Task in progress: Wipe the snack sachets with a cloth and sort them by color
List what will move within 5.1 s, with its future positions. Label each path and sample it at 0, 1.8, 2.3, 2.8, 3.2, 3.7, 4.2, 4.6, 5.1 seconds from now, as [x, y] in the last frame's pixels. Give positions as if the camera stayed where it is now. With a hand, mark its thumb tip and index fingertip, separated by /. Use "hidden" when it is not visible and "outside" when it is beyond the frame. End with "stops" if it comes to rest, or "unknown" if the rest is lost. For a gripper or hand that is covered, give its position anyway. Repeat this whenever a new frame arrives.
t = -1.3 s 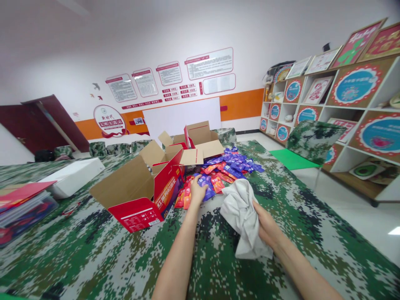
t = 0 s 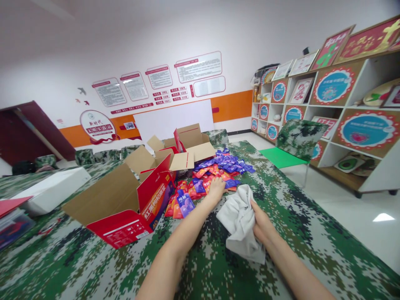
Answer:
light gray cloth: [241, 222] [235, 219] [227, 227] [229, 232] [245, 226] [246, 225] [244, 228] [243, 226] [237, 213]
purple snack sachet: [231, 183] hidden [216, 195] [190, 191] [195, 211] stops
red snack sachet: hidden [214, 201] [214, 201] [214, 201] [214, 201] [232, 197] [234, 212] [228, 206] [235, 207]
left hand: [228, 190]/[225, 186] [231, 201]/[228, 190] [218, 194]/[220, 193] [188, 193]/[188, 192] [202, 192]/[202, 189] [230, 199]/[226, 192] [222, 200]/[229, 198] [220, 195]/[223, 187] [229, 200]/[236, 196]
right hand: [246, 199]/[242, 196] [229, 202]/[230, 193] [224, 194]/[220, 189] [229, 208]/[224, 204] [256, 197]/[252, 193] [259, 197]/[255, 193] [249, 199]/[246, 195] [239, 205]/[237, 195] [233, 204]/[233, 192]

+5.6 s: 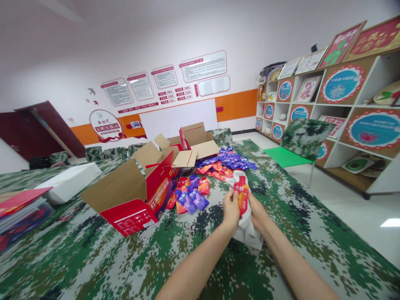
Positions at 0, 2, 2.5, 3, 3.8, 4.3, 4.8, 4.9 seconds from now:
light gray cloth: [247, 222] [249, 212] [249, 213] [249, 218] [250, 218] [257, 218] [234, 224] [232, 225]
red snack sachet: [241, 197] [195, 192] stops
red snack sachet: hidden [232, 172] [237, 179] [241, 202] [242, 197] [246, 202] [229, 189] [221, 187]
left hand: [235, 191]/[239, 193] [231, 171]/[227, 169] [236, 178]/[237, 180] [242, 206]/[243, 203] [235, 195]/[239, 192] [243, 197]/[243, 199] [222, 186]/[224, 188] [214, 182]/[215, 184]
right hand: [244, 190]/[238, 188] [259, 186]/[255, 184] [258, 187]/[257, 183] [248, 192]/[250, 184] [257, 187]/[254, 185] [267, 187]/[271, 182] [232, 202]/[225, 198] [230, 205]/[223, 202]

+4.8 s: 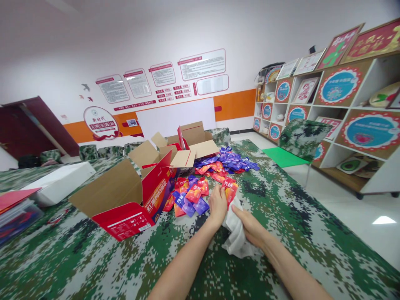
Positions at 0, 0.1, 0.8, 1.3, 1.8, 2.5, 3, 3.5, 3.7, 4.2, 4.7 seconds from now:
light gray cloth: [236, 229] [234, 231] [238, 226] [242, 223] [248, 223] [253, 223] [250, 227] [237, 219] [241, 224] [241, 223] [243, 221]
red snack sachet: [229, 192] [221, 189] [194, 194] [194, 194] [194, 194] [194, 194] [194, 194] [194, 194] hidden hidden hidden
red snack sachet: [223, 178] [223, 178] [223, 178] [227, 176] [244, 188] [247, 189] [248, 199] [215, 183] [208, 187] stops
left hand: [223, 189]/[224, 190] [214, 184]/[216, 186] [210, 178]/[212, 175] [224, 182]/[224, 180] [238, 196]/[242, 197] [246, 202]/[249, 194] [244, 199]/[243, 199] [212, 181]/[212, 181] [195, 182]/[195, 180] [204, 171]/[204, 170] [213, 171]/[213, 171]
right hand: [234, 206]/[226, 201] [232, 209]/[224, 206] [238, 203]/[233, 200] [244, 197]/[240, 193] [253, 194]/[248, 187] [251, 195]/[249, 186] [257, 192]/[256, 190] [232, 209]/[228, 200] [240, 202]/[237, 196] [241, 200]/[240, 193] [247, 195]/[244, 192]

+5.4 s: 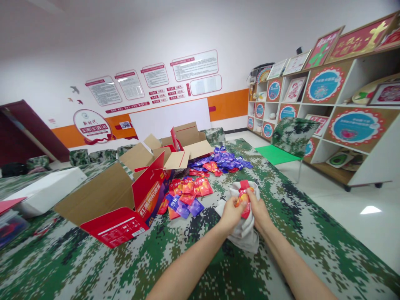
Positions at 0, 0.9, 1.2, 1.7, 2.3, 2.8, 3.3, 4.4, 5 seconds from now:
light gray cloth: [243, 223] [246, 218] [247, 223] [239, 224] [235, 215] [235, 218] [242, 209] [239, 216] [237, 217]
red snack sachet: [244, 199] [236, 193] [249, 201] [234, 192] [226, 184] [185, 186] hidden hidden hidden
red snack sachet: hidden hidden hidden hidden hidden [211, 166] [211, 166] [213, 170] [223, 188]
left hand: [246, 201]/[244, 203] [233, 197]/[235, 195] [246, 202]/[249, 200] [229, 196]/[231, 197] [224, 189]/[225, 188] [193, 190]/[190, 190] [202, 180]/[196, 172] [212, 171]/[211, 174] [228, 187]/[227, 185]
right hand: [246, 191]/[243, 192] [246, 189]/[241, 186] [252, 187]/[246, 191] [242, 193]/[229, 194] [232, 198]/[230, 189] [237, 199]/[236, 191] [254, 186]/[254, 179] [243, 192]/[238, 191] [230, 203]/[229, 190]

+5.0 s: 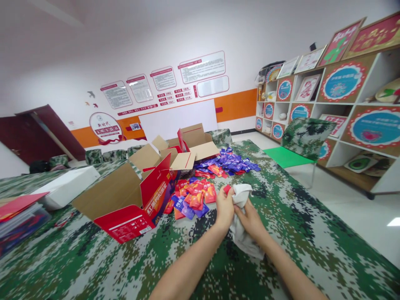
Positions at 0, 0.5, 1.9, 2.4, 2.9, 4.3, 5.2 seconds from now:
red snack sachet: [227, 191] [228, 197] [200, 202] [210, 208] stops
left hand: [233, 190]/[232, 188] [216, 178]/[220, 182] [201, 178]/[200, 180] [204, 175]/[205, 174] [205, 173]/[205, 175] [246, 200]/[244, 193] [245, 201]/[242, 199]
right hand: [235, 206]/[234, 193] [244, 200]/[240, 199] [234, 212]/[230, 208] [235, 209]/[232, 205] [235, 207]/[232, 202] [247, 194]/[244, 188] [249, 196]/[247, 193]

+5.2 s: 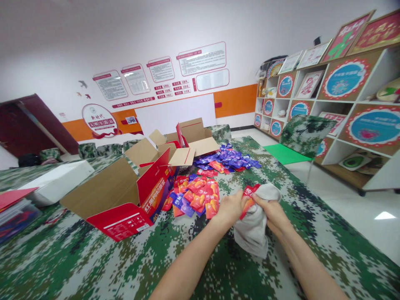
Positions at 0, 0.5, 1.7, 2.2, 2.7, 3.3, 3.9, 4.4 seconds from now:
light gray cloth: [253, 223] [253, 227] [238, 222] [240, 222] [245, 219] [248, 213] [249, 225] [252, 214]
red snack sachet: [248, 199] [255, 208] [183, 185] hidden hidden hidden hidden hidden
red snack sachet: hidden hidden hidden hidden [218, 165] [237, 184] [239, 203] [213, 205]
left hand: [249, 199]/[245, 197] [253, 207]/[256, 207] [185, 184]/[183, 181] [214, 172]/[212, 173] [214, 166]/[212, 167] [235, 192]/[241, 193] [232, 195]/[236, 195] [208, 199]/[208, 195]
right hand: [254, 195]/[251, 190] [256, 191]/[250, 191] [234, 213]/[228, 201] [237, 205]/[233, 194] [245, 198]/[242, 194] [240, 205]/[238, 192] [249, 197]/[238, 194] [263, 189]/[253, 184]

